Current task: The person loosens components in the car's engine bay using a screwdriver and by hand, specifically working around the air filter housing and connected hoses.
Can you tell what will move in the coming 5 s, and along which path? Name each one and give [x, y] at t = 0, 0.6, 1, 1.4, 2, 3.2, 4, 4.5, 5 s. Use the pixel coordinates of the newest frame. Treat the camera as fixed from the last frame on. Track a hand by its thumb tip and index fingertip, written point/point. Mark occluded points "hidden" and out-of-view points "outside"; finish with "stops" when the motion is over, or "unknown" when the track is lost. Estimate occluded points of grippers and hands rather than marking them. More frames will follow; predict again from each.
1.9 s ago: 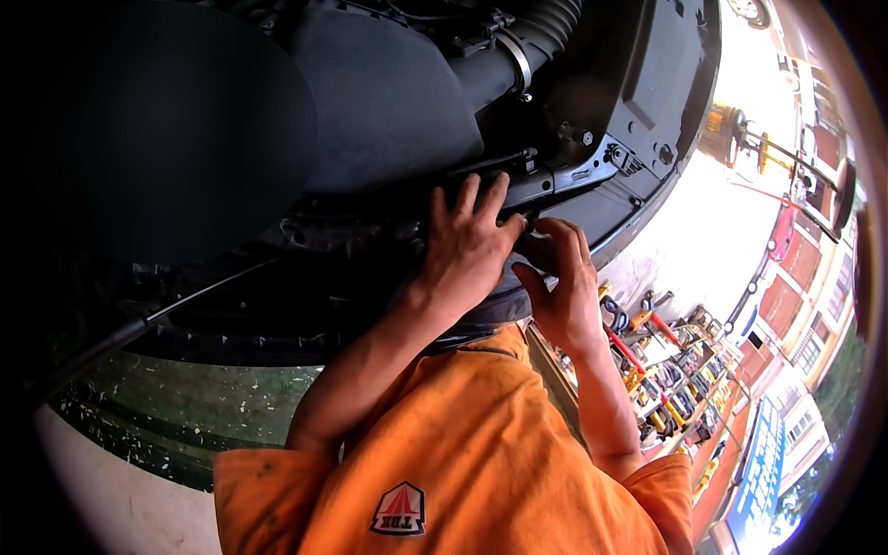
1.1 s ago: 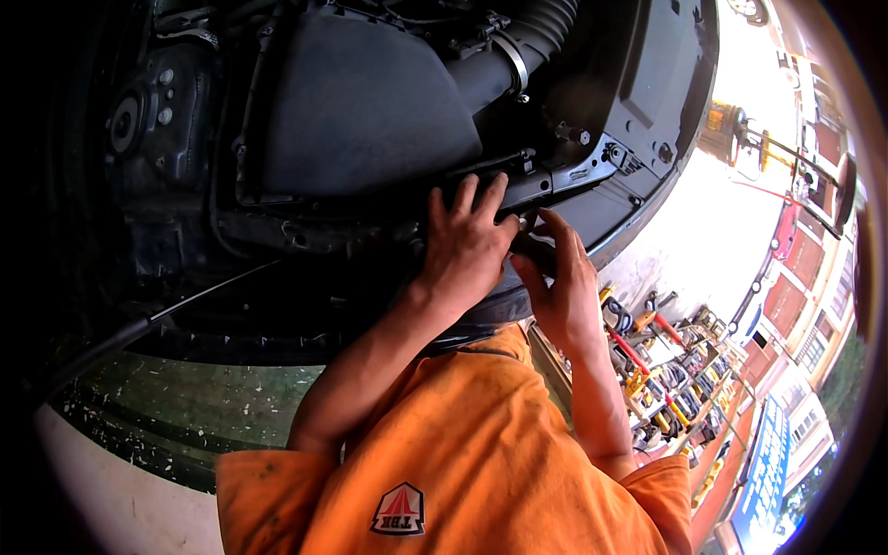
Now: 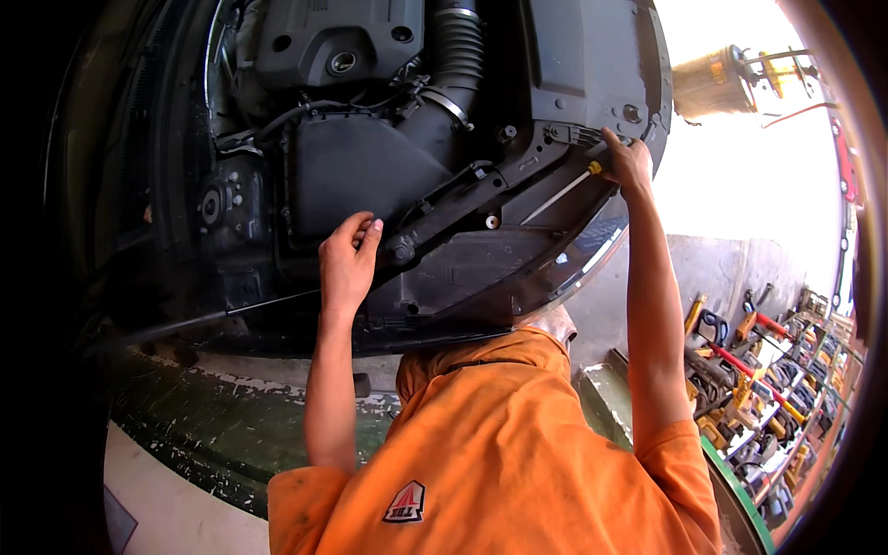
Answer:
green and yellow screwdriver: [590, 172] [584, 133] stops
black air filter housing cover: [358, 173] [360, 182] [352, 193] [366, 182] [372, 178] [374, 181] [365, 185] [361, 185] [385, 197]
left hand: [377, 226]/[365, 214] [305, 191]/[286, 200] [324, 188]/[291, 201] [322, 193]/[293, 208] [319, 180]/[288, 200] [322, 175]/[290, 198] [296, 169]/[286, 186] [292, 132]/[284, 158] [371, 106]/[356, 99]
right hand: [607, 128]/[625, 147] [533, 112]/[553, 95] [343, 171]/[354, 116] [461, 79]/[504, 89] [461, 76]/[486, 106] [465, 78]/[483, 109] [497, 58]/[502, 66] [448, 69]/[463, 93] [436, 69]/[490, 72]

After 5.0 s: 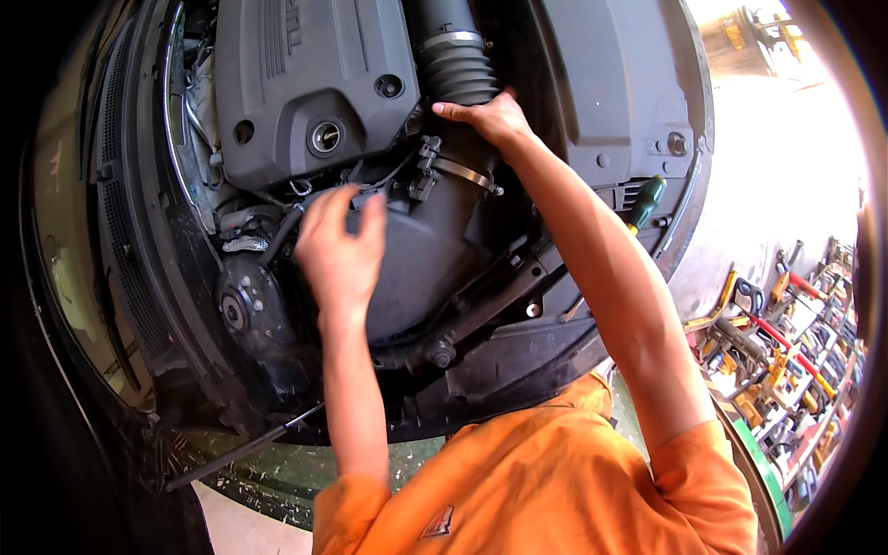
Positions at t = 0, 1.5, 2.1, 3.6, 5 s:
green and yellow screwdriver: [633, 229] [633, 229] [633, 229] [633, 229] [503, 263]
black air filter housing cover: [409, 271] [422, 253] [425, 254] [377, 277] [350, 298]
ribbed black air intake hose: [461, 74] [459, 83] [450, 80] [461, 92] [461, 92]
black wiring harness cable: [289, 225] [289, 225] [289, 225] [296, 195] [310, 189]
left hand: [370, 197]/[350, 189] [450, 150]/[424, 141] [440, 150]/[423, 159] [283, 196]/[275, 194] [307, 194]/[296, 191]
right hand: [437, 112]/[500, 94] [439, 134]/[515, 112] [440, 143]/[497, 108] [424, 192]/[461, 167] [551, 317]/[528, 251]

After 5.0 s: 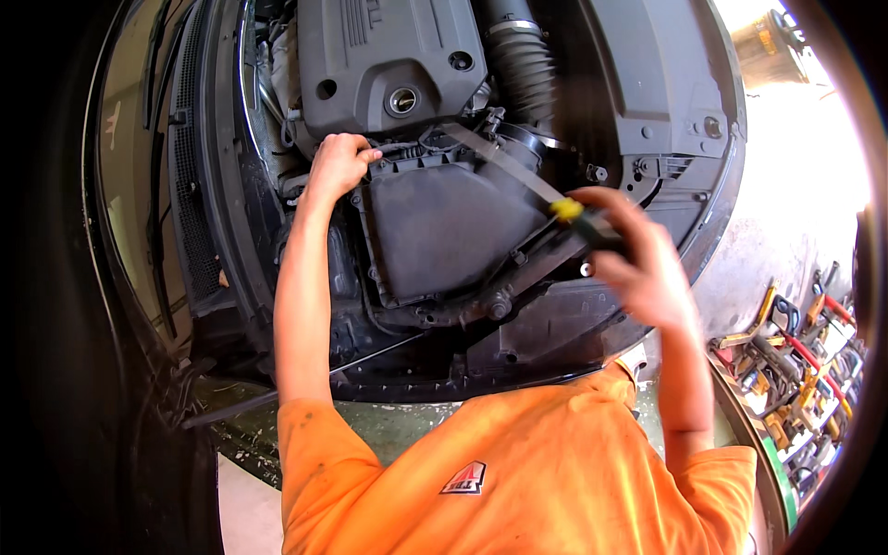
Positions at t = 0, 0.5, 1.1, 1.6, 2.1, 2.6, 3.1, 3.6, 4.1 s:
green and yellow screwdriver: [565, 210] [427, 209] [428, 207] [428, 209] [425, 201] [429, 199] [428, 206] [414, 192] [421, 212]
left hand: [380, 152]/[368, 149] [379, 144]/[366, 144] [381, 155]/[367, 161] [382, 197]/[364, 146] stops
right hand: [608, 258]/[588, 196] [448, 250]/[429, 207] [450, 248]/[426, 208] [447, 251]/[429, 210] [445, 247]/[424, 203] [450, 244]/[432, 210] [445, 244]/[428, 211] [442, 241]/[423, 200] [435, 257]/[419, 207]

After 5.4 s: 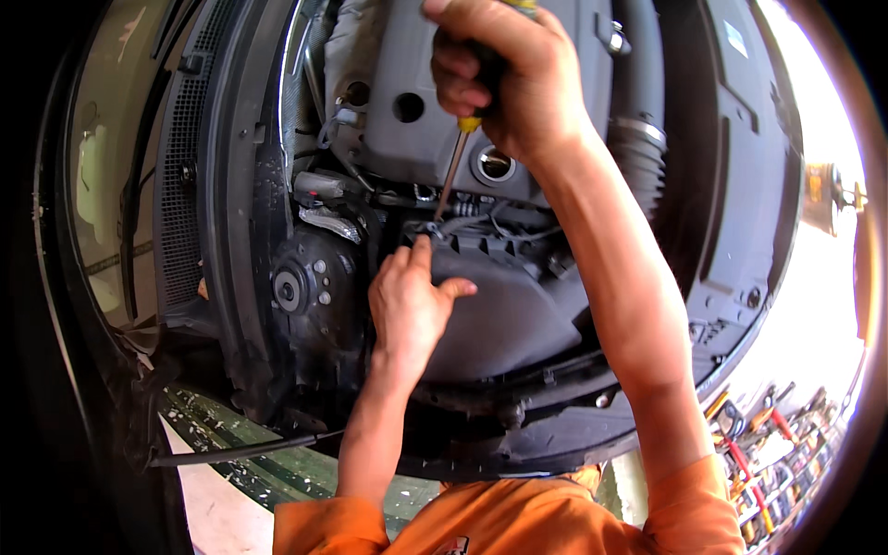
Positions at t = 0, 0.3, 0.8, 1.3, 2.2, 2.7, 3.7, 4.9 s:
green and yellow screwdriver: [469, 123] [414, 109] [360, 133] [336, 187] [359, 181] [354, 152] [302, 124] [491, 325]
black air filter housing cover: [497, 312] [501, 308] [520, 293] [531, 289] [533, 292] [524, 312] [514, 317] [451, 292]
black wiring harness cable: [465, 222] [465, 222] [465, 222] [465, 222] [465, 222] [465, 222] hidden [458, 195]
left hand: [467, 287]/[420, 238] [477, 292]/[429, 246] [480, 292]/[440, 249] [483, 289]/[444, 248] [457, 277]/[438, 249] [475, 290]/[433, 257] [472, 286]/[437, 253] [446, 187]/[433, 184]
right hand: outside/[460, 32] [367, 23]/[373, 44] [295, 94]/[304, 104] [301, 149]/[313, 153] [334, 201]/[368, 188] [282, 134]/[293, 137] [281, 175]/[293, 152] [501, 354]/[495, 321]

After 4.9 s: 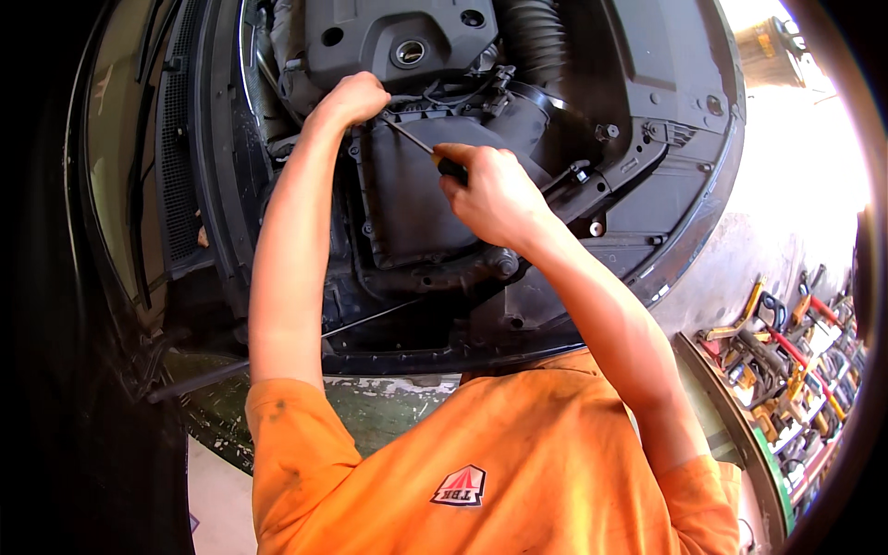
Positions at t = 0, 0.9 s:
green and yellow screwdriver: [437, 157] [501, 135]
black wiring harness cable: [400, 100] [448, 102]
left hand: [387, 96]/[379, 101] [414, 103]/[433, 99]
right hand: [454, 177]/[443, 159] [516, 151]/[512, 143]

